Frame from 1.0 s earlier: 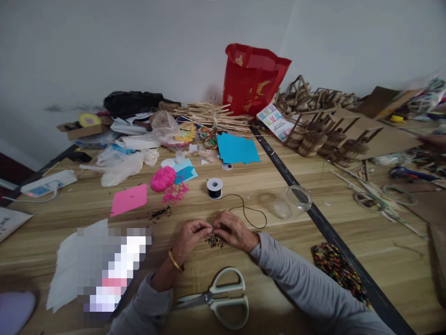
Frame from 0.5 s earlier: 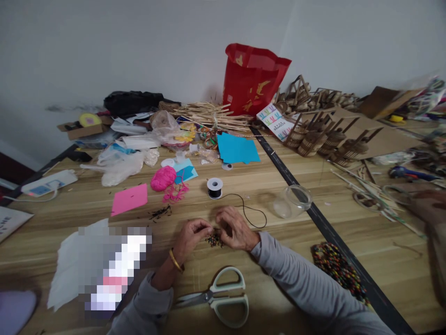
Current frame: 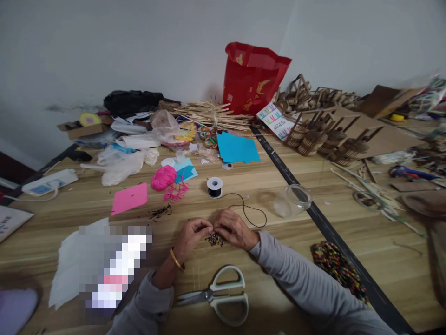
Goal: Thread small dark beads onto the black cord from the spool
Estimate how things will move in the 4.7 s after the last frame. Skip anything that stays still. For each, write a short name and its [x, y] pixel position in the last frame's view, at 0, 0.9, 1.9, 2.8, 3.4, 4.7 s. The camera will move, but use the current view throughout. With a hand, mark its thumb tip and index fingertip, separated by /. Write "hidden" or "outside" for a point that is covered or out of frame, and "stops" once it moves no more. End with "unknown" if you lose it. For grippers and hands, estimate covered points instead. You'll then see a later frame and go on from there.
left hand: [213, 230]/[212, 230] [219, 236]/[222, 236] [215, 233]/[216, 232] stops
right hand: [216, 229]/[216, 231] [223, 230]/[224, 232] [223, 232]/[223, 235] [221, 233]/[220, 236] stops

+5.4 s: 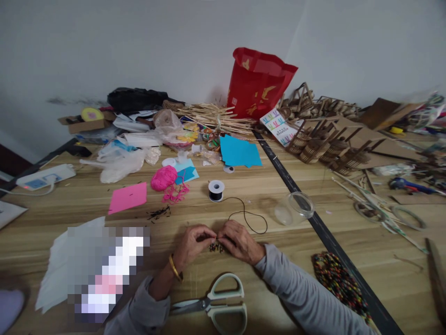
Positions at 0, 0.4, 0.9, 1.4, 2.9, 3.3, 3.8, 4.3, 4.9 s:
left hand: [215, 240]/[217, 239] [216, 241]/[216, 239] [216, 242]/[215, 239] [216, 241]/[215, 240] [217, 238]/[216, 241] [217, 239]/[217, 237] [226, 244]/[227, 245] [225, 243]/[225, 246] [229, 253]/[229, 259]
right hand: [219, 240]/[219, 242] [220, 240]/[220, 241] [220, 240]/[220, 241] [219, 243]/[220, 242] [220, 240]/[218, 240] [222, 235]/[221, 237] [225, 227]/[226, 231] stops

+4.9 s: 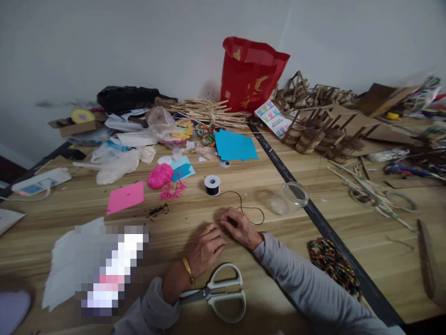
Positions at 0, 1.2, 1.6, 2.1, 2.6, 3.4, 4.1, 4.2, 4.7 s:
left hand: [227, 245]/[227, 250] [214, 229]/[215, 230] [211, 228]/[212, 229] [213, 232]/[214, 230] stops
right hand: [222, 221]/[222, 223] [222, 223]/[222, 227] [221, 230]/[220, 233] stops

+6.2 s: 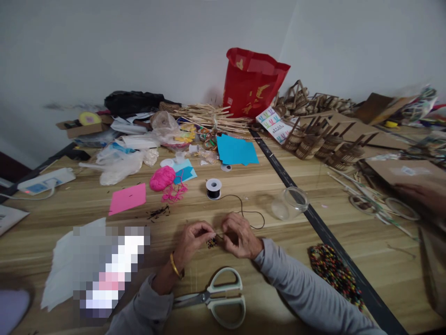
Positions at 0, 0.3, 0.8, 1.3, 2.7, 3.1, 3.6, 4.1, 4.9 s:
left hand: [216, 234]/[213, 237] [216, 234]/[213, 236] [214, 234]/[213, 236] [203, 238]/[206, 239] [212, 240]/[210, 236] stops
right hand: [223, 238]/[224, 235] [221, 239]/[221, 234] [220, 235]/[217, 236] [224, 223]/[223, 225] [220, 235]/[222, 236] [219, 236]/[220, 239] stops

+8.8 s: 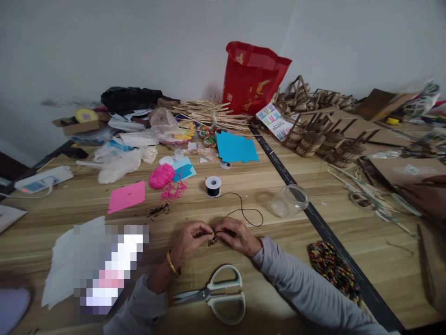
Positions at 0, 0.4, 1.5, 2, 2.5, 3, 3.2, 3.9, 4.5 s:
left hand: [214, 238]/[213, 236] [215, 238]/[212, 235] [213, 233]/[213, 236] [213, 234]/[213, 237] [209, 234]/[210, 237] [206, 240]/[209, 243] [206, 239]/[209, 242] [212, 237]/[212, 234] [214, 238]/[212, 236]
right hand: [217, 235]/[216, 234] [217, 235]/[216, 237] [224, 237]/[222, 231] [217, 237]/[217, 237] [225, 224]/[225, 227] [231, 215]/[232, 219] [228, 218]/[229, 221] [219, 236]/[220, 238] [219, 236]/[219, 239]

